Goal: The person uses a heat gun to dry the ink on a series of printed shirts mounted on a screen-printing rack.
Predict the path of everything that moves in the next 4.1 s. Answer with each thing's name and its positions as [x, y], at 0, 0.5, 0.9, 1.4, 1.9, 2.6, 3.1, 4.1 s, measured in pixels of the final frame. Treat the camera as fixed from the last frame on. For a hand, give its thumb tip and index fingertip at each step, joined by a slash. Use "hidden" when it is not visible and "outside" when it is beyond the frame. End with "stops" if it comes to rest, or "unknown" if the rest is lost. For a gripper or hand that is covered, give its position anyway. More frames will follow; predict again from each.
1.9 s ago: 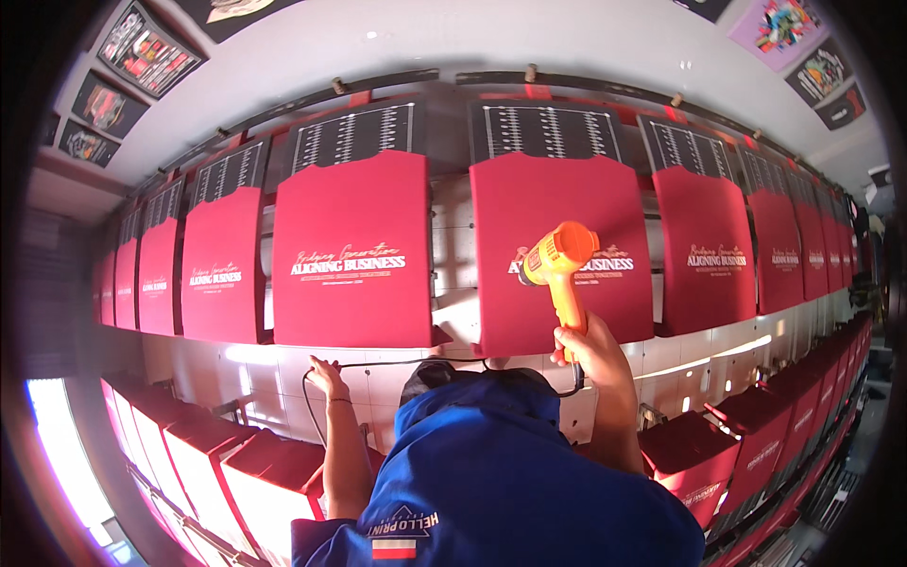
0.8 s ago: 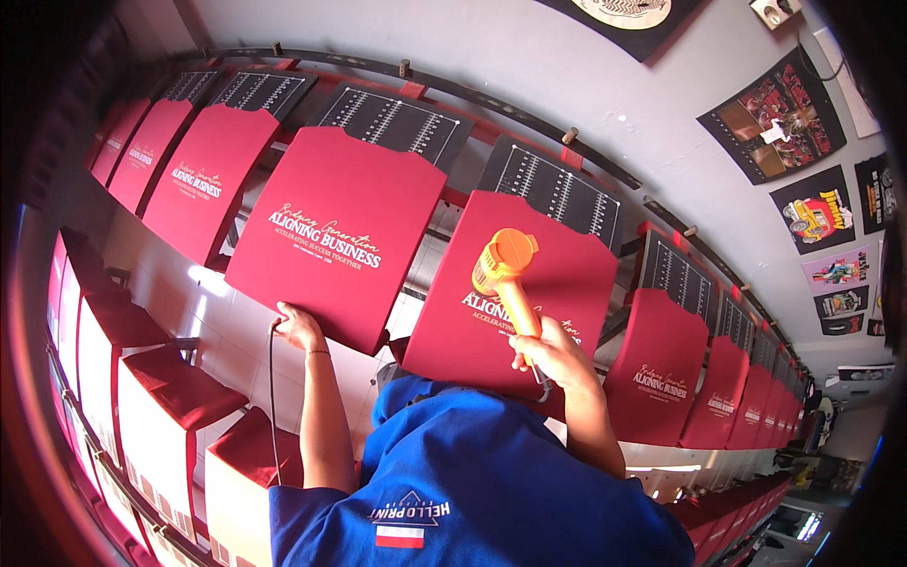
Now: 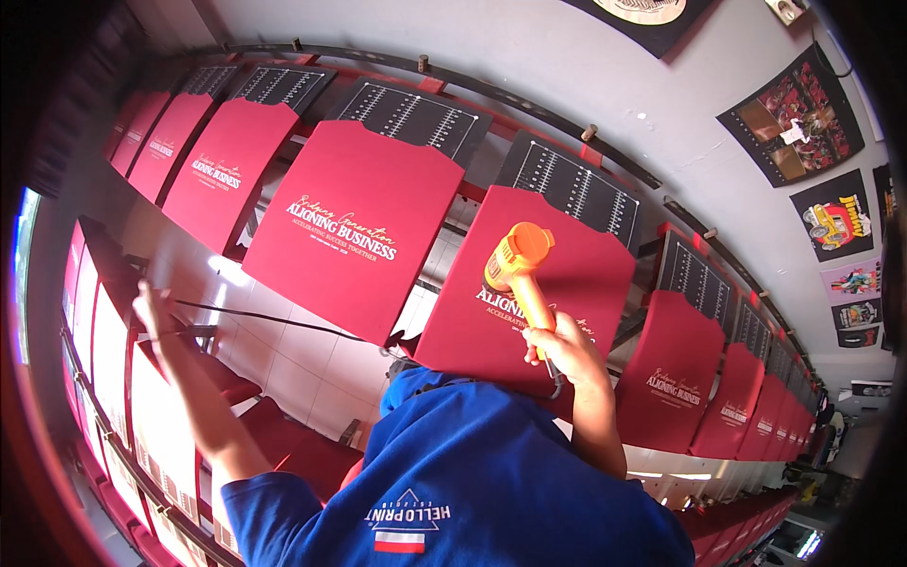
orange heat gun: [522, 269] [528, 270] [536, 279] [541, 285] [551, 289] [563, 298] [573, 299] [586, 308]
black power cord: [180, 302] [127, 319] [204, 294] [294, 310] [303, 309] stops
left hand: [152, 276]/[162, 284] [71, 265]/[61, 264] [210, 261]/[210, 277] [313, 278]/[289, 289] [318, 279]/[298, 292] [321, 279]/[297, 288] [317, 280]/[301, 297] [318, 280]/[296, 290]
right hand: [528, 332]/[528, 326] [533, 330]/[531, 325] [539, 338]/[539, 335] [547, 344]/[546, 339] [551, 350]/[551, 343] [562, 359]/[561, 349] [572, 357]/[572, 351] [582, 363]/[582, 361]

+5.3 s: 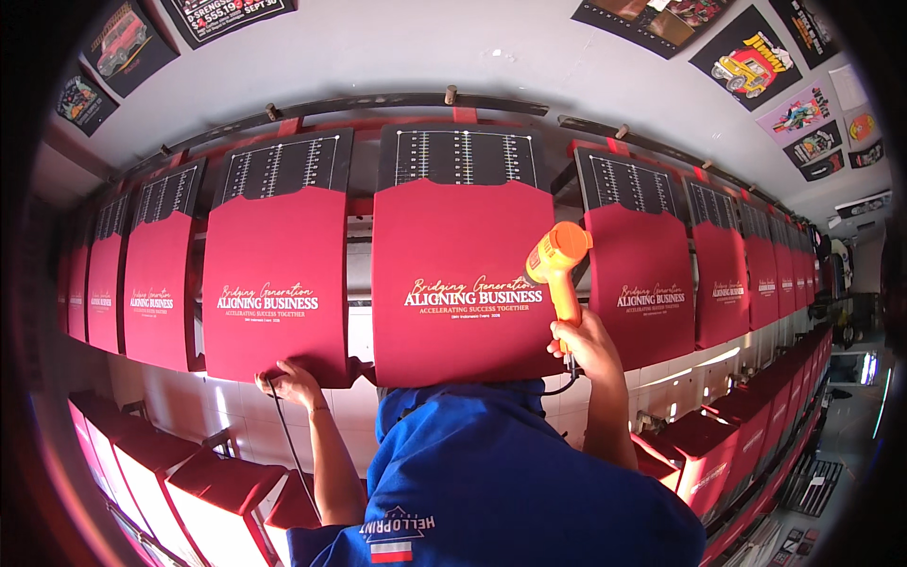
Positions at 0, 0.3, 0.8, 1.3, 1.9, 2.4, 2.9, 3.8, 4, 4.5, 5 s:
orange heat gun: [558, 268] [558, 265] [555, 274] [564, 273] [550, 295] [561, 302] [545, 302] [518, 300] [513, 300] [504, 301] [488, 300]
black power cord: [274, 391] [245, 384] [241, 385] [242, 382] [241, 382] [242, 382] [243, 387] [243, 385] [241, 384] [240, 385] [198, 375]
left hand: [276, 359]/[259, 374] [249, 355]/[238, 371] [247, 352]/[236, 373] [249, 349]/[237, 371] [249, 350]/[238, 370] [250, 348]/[237, 369] [250, 349]/[239, 370] [250, 349]/[237, 369] [249, 350]/[237, 370] [248, 356]/[239, 371] [213, 348]/[211, 356]
right hand: [555, 323]/[556, 320] [551, 318]/[550, 315] [554, 330]/[553, 326] [556, 326]/[556, 324] [551, 352]/[550, 348] [556, 359]/[555, 353] [543, 361]/[542, 355] [524, 362]/[524, 356] [522, 362]/[522, 355] [514, 363]/[514, 359] [485, 360]/[487, 360]

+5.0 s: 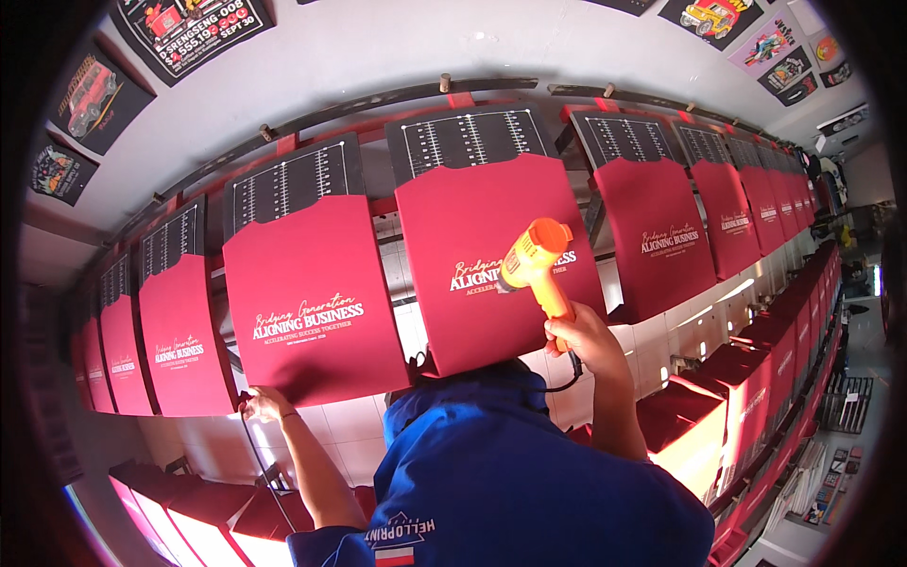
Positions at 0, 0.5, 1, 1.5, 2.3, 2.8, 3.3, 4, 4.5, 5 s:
orange heat gun: [537, 266] [516, 273] [511, 277] [498, 281] [472, 285] [344, 290] [324, 295] [313, 299] [310, 290] [303, 304]
black power cord: [242, 415] [249, 409] [241, 410] [240, 412] [239, 427] [186, 464] [191, 438] [264, 457] [244, 453] [137, 438]
left hand: [251, 384]/[251, 392] [250, 375]/[249, 394] [244, 378]/[249, 394] [246, 382]/[242, 398] [241, 400]/[235, 416] [161, 447]/[162, 450] [156, 433]/[160, 432] [224, 461]/[230, 461] [197, 457]/[203, 454] [115, 457]/[116, 443]
right hand: [547, 323]/[547, 323] [522, 330]/[522, 328] [520, 337]/[519, 331] [509, 342]/[507, 336] [485, 348]/[486, 341] [356, 352]/[363, 347] [326, 352]/[335, 352] [315, 356]/[323, 352] [311, 343]/[322, 343] [305, 354]/[315, 355]

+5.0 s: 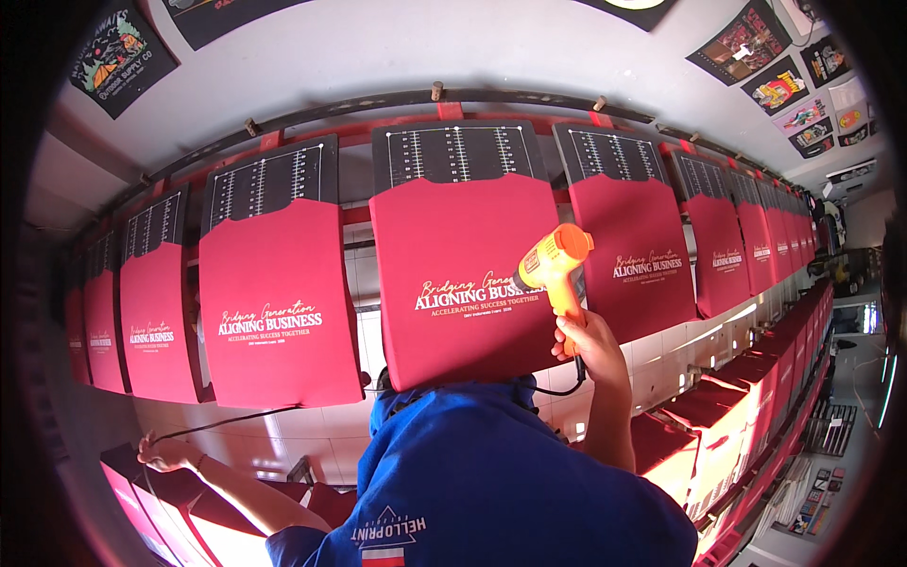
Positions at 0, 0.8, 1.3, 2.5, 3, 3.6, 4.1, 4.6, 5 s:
orange heat gun: [556, 268] [537, 268] [516, 271] [505, 270] [491, 277] [475, 268] [467, 280] [462, 275] [444, 282]
black power cord: [163, 438] [248, 497] [289, 464] stops
left hand: [141, 473]/[142, 451] [191, 556]/[179, 484] [278, 351]/[274, 321] [249, 376]/[236, 392] [250, 374]/[237, 391] [254, 378]/[237, 389] [216, 379]/[207, 387] [206, 381]/[215, 390] [206, 381]/[215, 390]
right hand: [558, 316]/[555, 319] [542, 324]/[538, 324] [530, 328]/[528, 328] [528, 324]/[530, 323] [514, 334]/[515, 328] [487, 328]/[490, 324] [478, 341]/[482, 337] [465, 337]/[468, 332] [456, 344]/[459, 339]

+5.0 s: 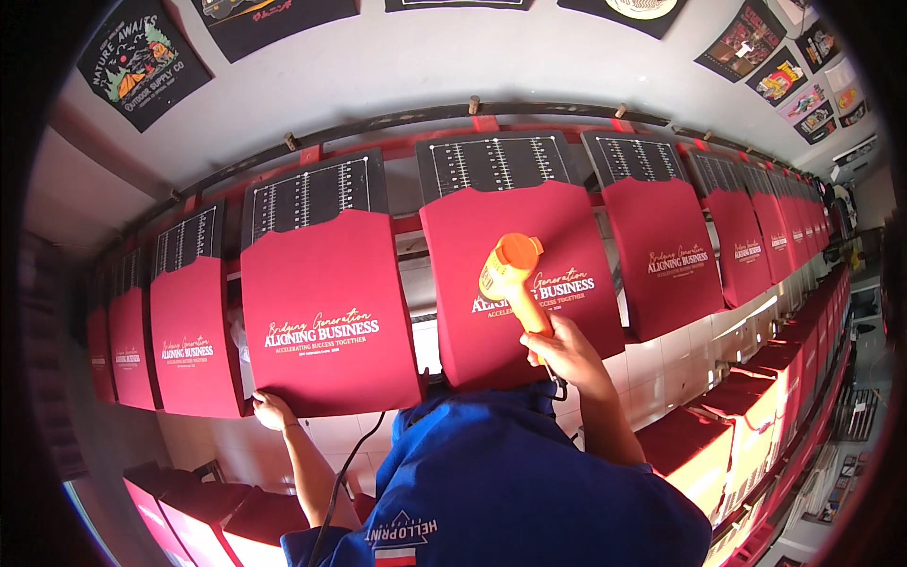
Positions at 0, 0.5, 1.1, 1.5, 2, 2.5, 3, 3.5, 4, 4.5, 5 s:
orange heat gun: [510, 279] [499, 283] [506, 266] [507, 295] [517, 298] [530, 297] [554, 291] [572, 288] [588, 285] [608, 284] [623, 282]
left hand: [252, 390]/[260, 399] [253, 389]/[261, 398] [258, 388]/[252, 395] [292, 381]/[275, 385] [318, 379]/[297, 382] [328, 374]/[305, 373] [456, 320]/[436, 290] [505, 312]/[482, 278] [513, 344]/[494, 310] [508, 337]/[489, 303] [508, 298]/[484, 269]
right hand: [524, 337]/[526, 332] [516, 343]/[514, 332] [520, 322]/[524, 320] [534, 345]/[535, 340] [540, 351]/[542, 347] [553, 349]/[551, 340] [572, 343]/[574, 338] [587, 339]/[584, 330] [604, 335]/[600, 327] [617, 333]/[614, 326] [631, 330]/[628, 323]

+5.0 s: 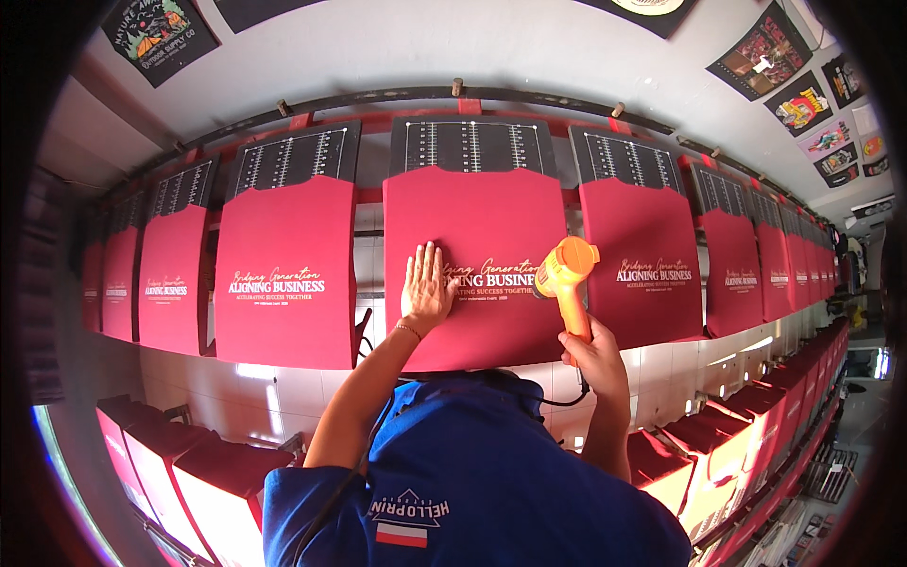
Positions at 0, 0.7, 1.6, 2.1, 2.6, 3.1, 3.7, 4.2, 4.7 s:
orange heat gun: [567, 279] [500, 277] [302, 260] [293, 262] [287, 262] [284, 261] [277, 257] [272, 262] [264, 263]
black power cord: [354, 471] [354, 471] [354, 471] [139, 383] [151, 394] [161, 406] [83, 372] [145, 405] [154, 411]
left hand: [456, 281]/[436, 248] [435, 334]/[430, 312] [160, 318]/[170, 324] [53, 374]/[52, 366] unknown
right hand: [567, 333]/[567, 325] [512, 328]/[513, 325] [299, 311]/[308, 307] [290, 315]/[298, 311] [286, 318]/[293, 313] [283, 315]/[290, 310] [278, 299]/[287, 302] [274, 308]/[282, 307] [267, 306]/[274, 305]

